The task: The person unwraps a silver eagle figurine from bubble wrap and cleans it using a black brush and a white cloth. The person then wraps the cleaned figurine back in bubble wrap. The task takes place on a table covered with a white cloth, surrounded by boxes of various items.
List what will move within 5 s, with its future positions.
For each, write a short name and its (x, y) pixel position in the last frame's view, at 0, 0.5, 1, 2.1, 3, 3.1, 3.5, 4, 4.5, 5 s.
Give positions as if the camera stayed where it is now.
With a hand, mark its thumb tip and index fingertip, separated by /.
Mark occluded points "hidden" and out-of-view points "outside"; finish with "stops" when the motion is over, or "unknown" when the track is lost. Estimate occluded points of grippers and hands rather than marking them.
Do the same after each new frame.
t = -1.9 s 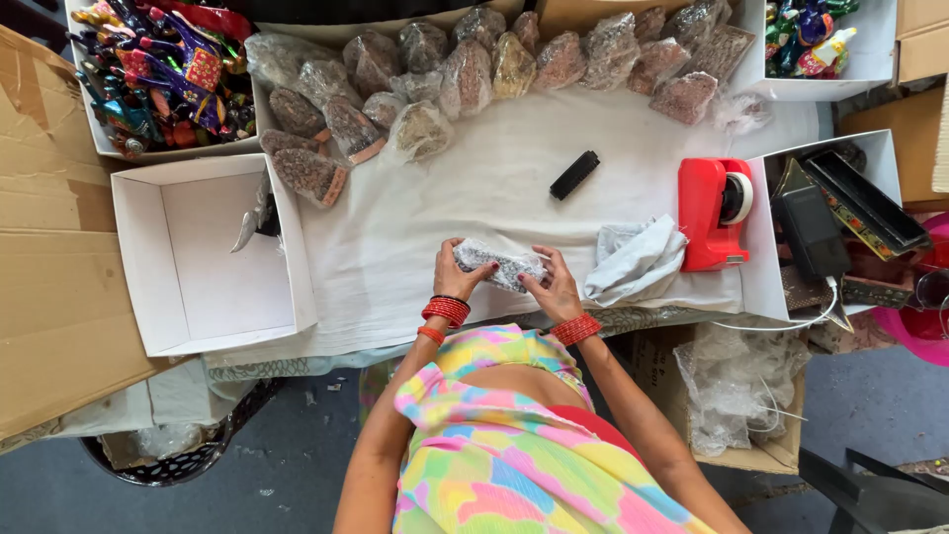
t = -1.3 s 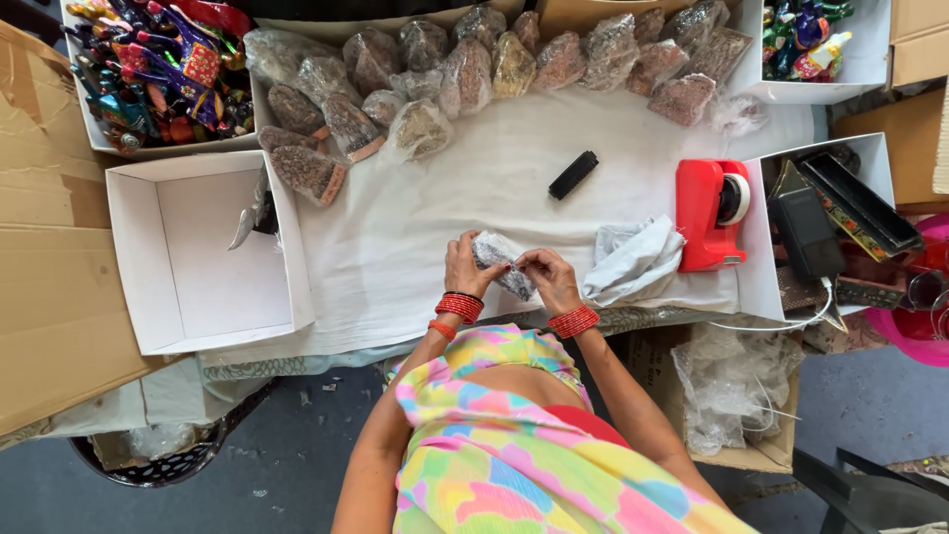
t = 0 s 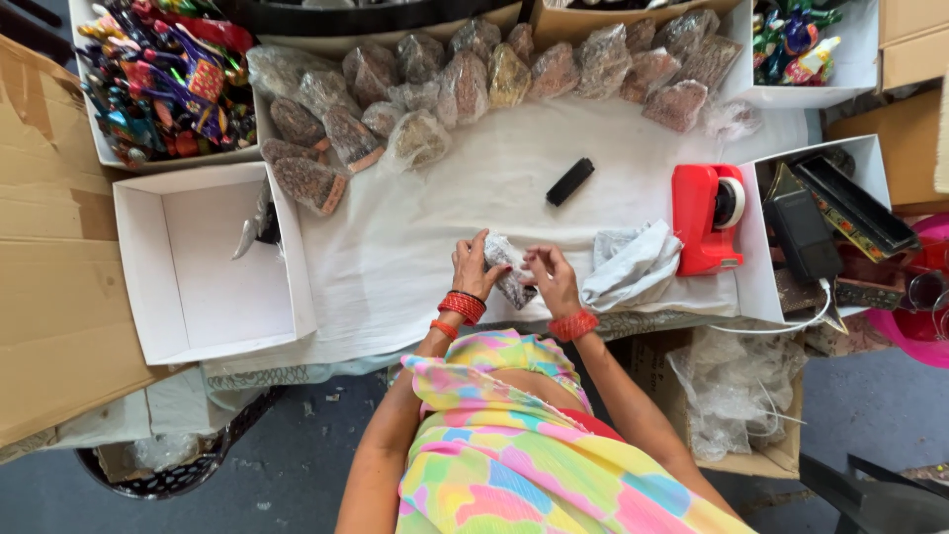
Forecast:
bubble-wrapped figurine: (509, 268) (508, 267) (508, 264) (525, 293) stops
left hand: (507, 268)/(485, 229) (505, 261)/(476, 229) (510, 262)/(487, 230) (519, 281)/(499, 277) stops
right hand: (533, 257)/(527, 249) (531, 284)/(536, 277) (517, 291)/(526, 265) (583, 259)/(587, 251) (726, 258)/(730, 253) (723, 257)/(728, 252) (720, 263)/(720, 262) (726, 281)/(722, 281) (710, 281)/(709, 279) (589, 288)/(586, 283)

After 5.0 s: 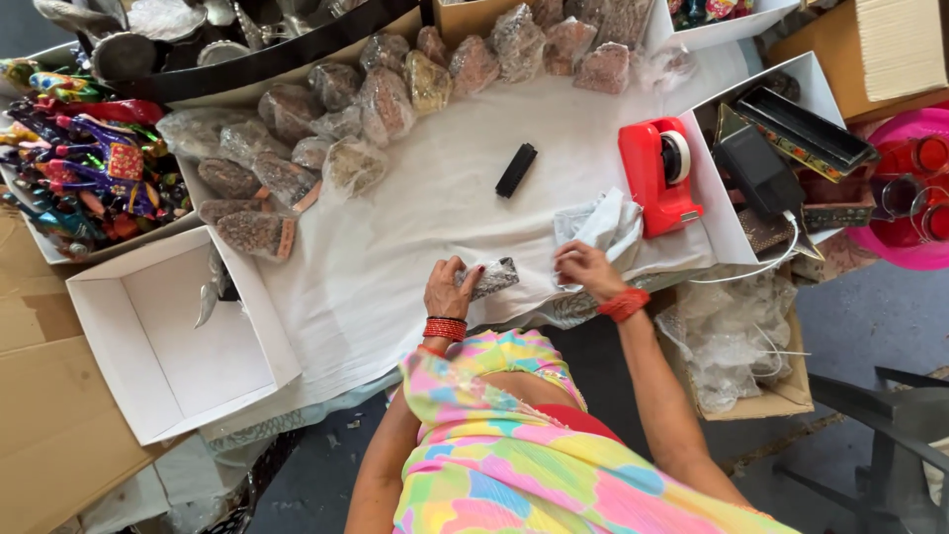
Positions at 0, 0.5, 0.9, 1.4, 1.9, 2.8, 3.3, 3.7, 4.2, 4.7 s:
bubble-wrapped figurine: (491, 276) (487, 283) (489, 295) (485, 286) stops
left hand: (480, 267)/(462, 271) (481, 276)/(464, 277) (489, 307)/(472, 287) (488, 304)/(476, 297) (484, 301)/(474, 296) (486, 308)/(476, 297) (484, 309)/(475, 296) (483, 310)/(483, 290) (485, 307)/(487, 279) (482, 313)/(493, 297)
right hand: (560, 262)/(557, 257) (504, 282)/(498, 277) (511, 297)/(508, 294) (502, 309)/(500, 307) (497, 310)/(497, 304) (490, 302)/(472, 267) (494, 301)/(462, 227) (480, 270)/(470, 222) (515, 316)/(503, 288) (522, 301)/(504, 295)

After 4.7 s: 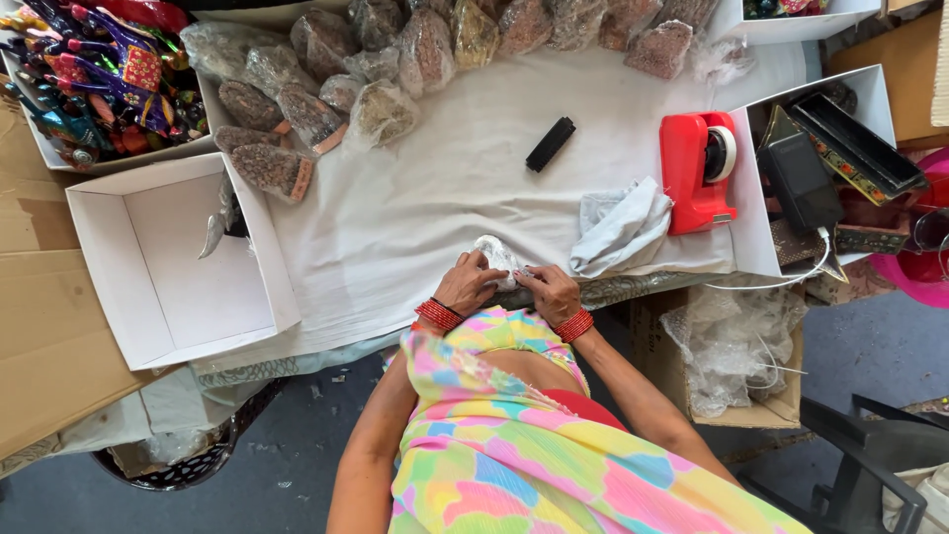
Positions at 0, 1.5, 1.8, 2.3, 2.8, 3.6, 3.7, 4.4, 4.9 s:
bubble-wrapped figurine: (500, 260) (492, 257) (490, 252) (495, 238) (496, 237) (494, 232) (493, 231) (493, 235) (489, 238)
left hand: (493, 289)/(506, 274) (485, 288)/(503, 274) (488, 282)/(504, 274) (487, 264)/(505, 258) (521, 269)/(515, 247) (516, 257)/(522, 252) (517, 256)/(526, 251) (525, 255)/(526, 252) (513, 257)/(515, 252)
right hand: (534, 282)/(517, 273) (529, 277)/(514, 268) (528, 278)/(510, 261) (526, 260)/(515, 248) (527, 259)/(516, 249) (530, 252)/(527, 238) (531, 253)/(529, 241) (534, 252)/(529, 243) (529, 266)/(523, 252)

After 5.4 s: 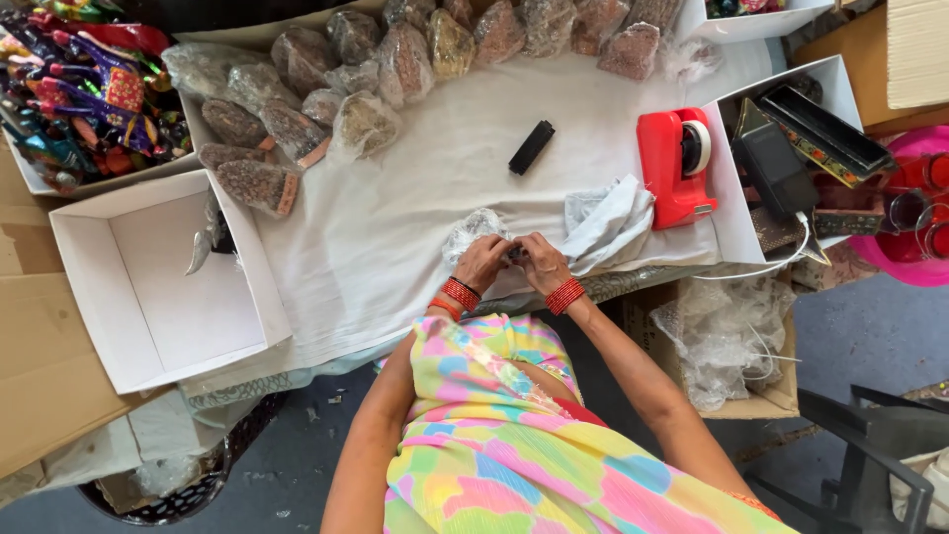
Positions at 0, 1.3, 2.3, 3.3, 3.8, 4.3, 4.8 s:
bubble-wrapped figurine: (477, 237) (444, 224) (426, 243) (318, 162) (318, 157) (316, 161) (301, 176)
left hand: (506, 264)/(514, 243) (412, 208)/(407, 198) (408, 268)/(402, 259) (319, 193)/(292, 173) (297, 175)/(287, 153) (294, 179)/(290, 166) (314, 202)/(262, 184)
right hand: (523, 258)/(516, 241) (530, 236)/(527, 227) (538, 229)/(537, 228) (542, 226)/(539, 225) (542, 230)/(539, 229) (541, 234)/(538, 233) (532, 232)/(529, 233)

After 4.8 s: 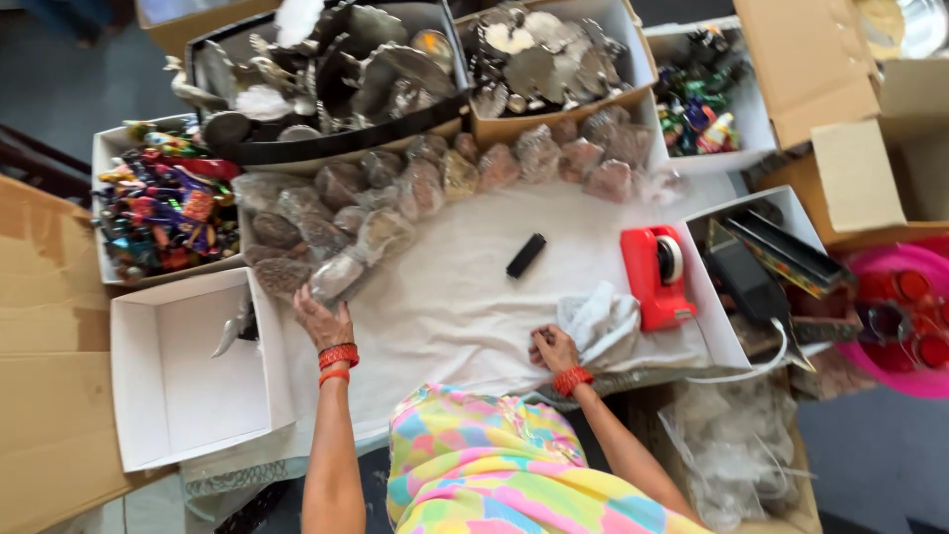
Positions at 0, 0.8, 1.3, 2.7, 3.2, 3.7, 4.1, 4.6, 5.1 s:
white cleaning cloth: (599, 322) (568, 365) (473, 290) (666, 263) (648, 181) (592, 383) (582, 294) (568, 294) (569, 287)
silver eagle figurine on black base: (239, 326) (239, 326) (239, 326) (239, 326) (239, 326) (239, 326) (239, 326) (245, 315) (263, 264)
left hand: (344, 301)/(304, 283) (414, 444)/(415, 423) (424, 435)/(423, 425) (385, 390)/(373, 374) (388, 381)/(372, 381) (410, 445)/(408, 439) (342, 351)/(329, 339) (226, 314)/(233, 315) (234, 287)/(247, 280)
right hand: (536, 333)/(534, 334) (603, 369)/(574, 366) (482, 317)/(464, 296) (635, 265)/(629, 243) (669, 231)/(671, 208) (622, 384)/(611, 384) (612, 302)/(620, 284) (600, 312)/(611, 301) (598, 303)/(611, 298)

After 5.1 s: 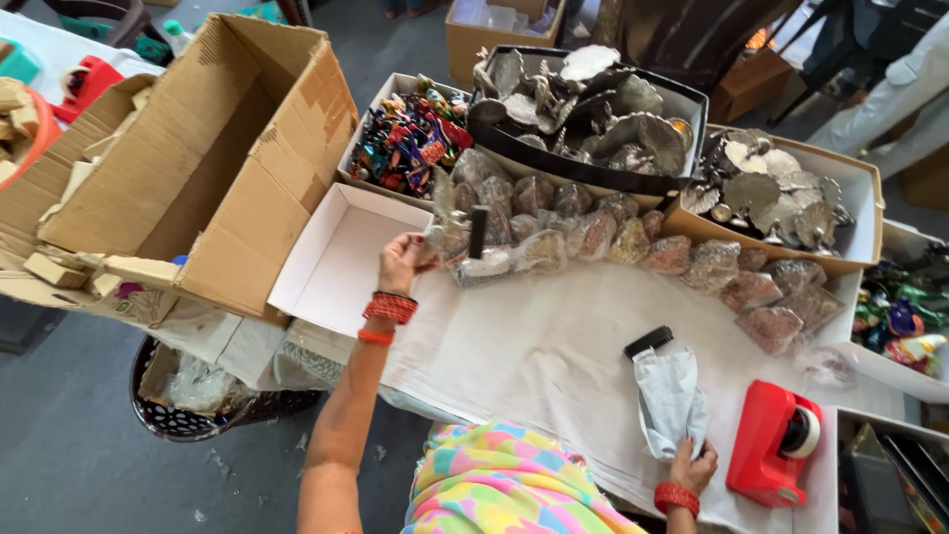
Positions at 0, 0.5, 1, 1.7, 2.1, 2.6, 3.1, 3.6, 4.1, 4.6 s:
white cleaning cloth: (670, 400) (726, 408) stops
silver eagle figurine on black base: (455, 230) (603, 338) (657, 346) (611, 326) (609, 314) (663, 307) (673, 310) (658, 306) stops
left hand: (418, 236)/(427, 237) (553, 318)/(560, 324) (588, 373)/(588, 331) (589, 342)/(592, 329) (582, 333)/(583, 304) (632, 322)/(641, 287) (644, 334)/(646, 298) (642, 340)/(631, 299) (641, 339)/(632, 301) (637, 334)/(637, 306)
right hand: (685, 436)/(700, 441) (649, 391)/(661, 359) (633, 368)/(690, 357) (588, 385)/(600, 367) (632, 401)/(659, 384) (642, 430)/(671, 411) (675, 379)/(708, 348) (671, 350)/(692, 318) (670, 350)/(690, 320) (666, 353)/(687, 327)

